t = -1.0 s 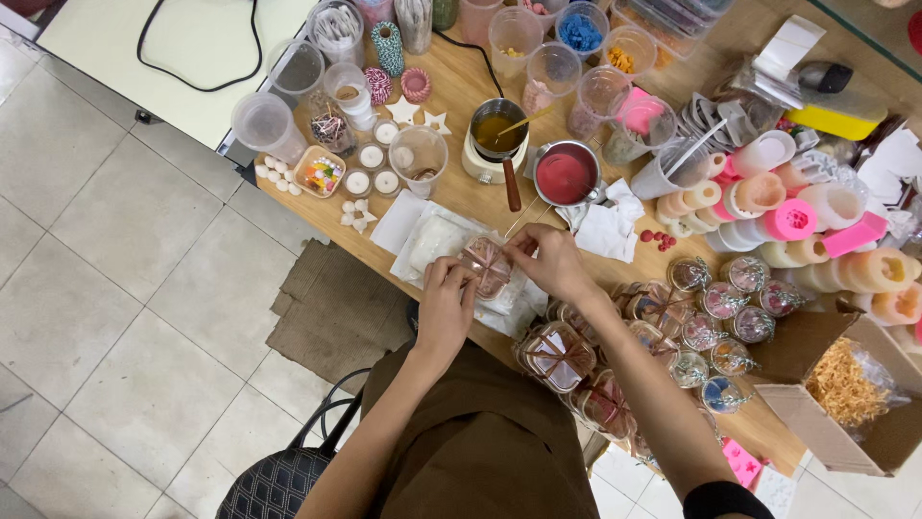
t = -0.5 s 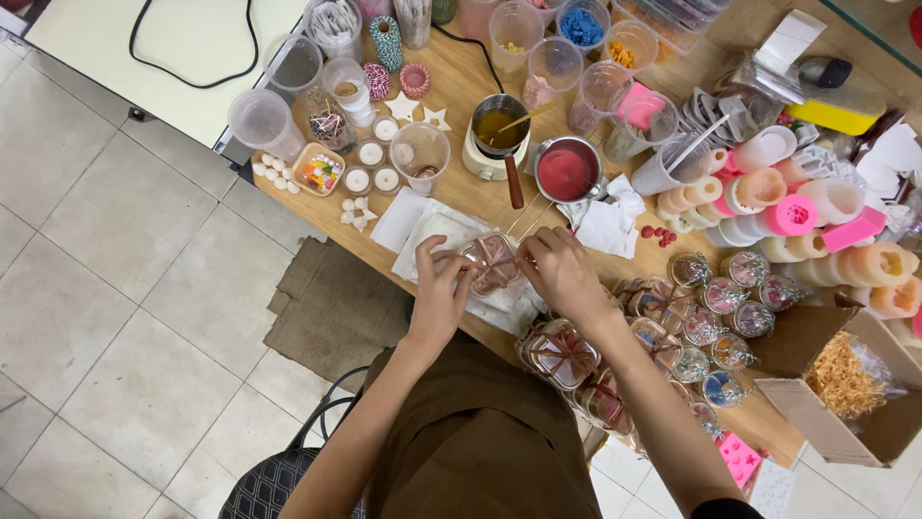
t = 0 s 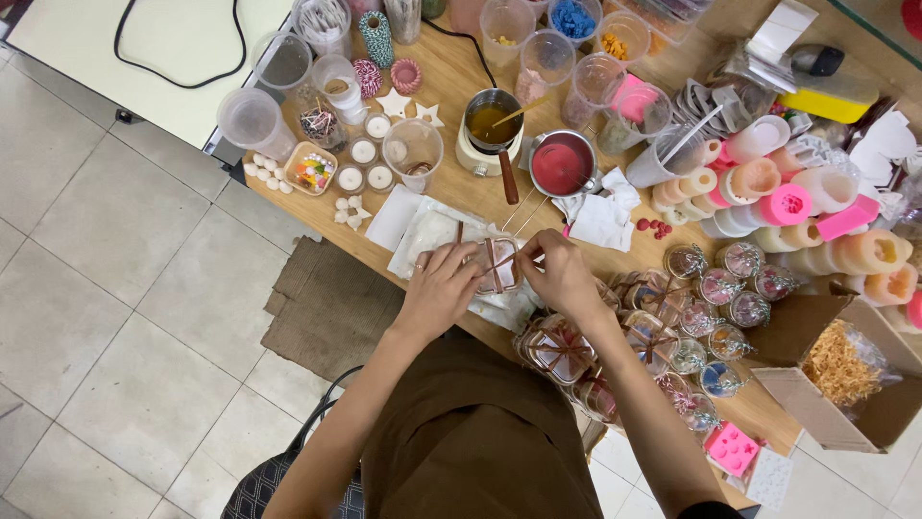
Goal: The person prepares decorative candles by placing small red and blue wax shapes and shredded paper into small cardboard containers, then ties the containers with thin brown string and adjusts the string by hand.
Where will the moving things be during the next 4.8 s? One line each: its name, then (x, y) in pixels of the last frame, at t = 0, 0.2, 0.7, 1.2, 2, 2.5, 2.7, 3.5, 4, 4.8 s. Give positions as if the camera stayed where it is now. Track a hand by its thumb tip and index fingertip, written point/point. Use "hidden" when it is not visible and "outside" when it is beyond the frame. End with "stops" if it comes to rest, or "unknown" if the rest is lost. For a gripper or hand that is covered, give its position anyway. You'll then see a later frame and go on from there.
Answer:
left hand: (478, 282)/(474, 272) (494, 280)/(487, 282) (494, 274)/(499, 265) (494, 268)/(499, 263) (503, 272)/(504, 271) (498, 272)/(504, 271) (495, 265)/(498, 265) (494, 262)/(492, 261) (489, 266)/(485, 265) (494, 267)/(476, 247)
right hand: (523, 257)/(531, 253) (522, 258)/(530, 254) (523, 265)/(515, 262) (516, 274)/(508, 260) (508, 285)/(502, 263) (509, 270)/(498, 250) (508, 267)/(507, 258) (515, 268)/(520, 260) (510, 267)/(503, 252) (505, 268)/(500, 255)

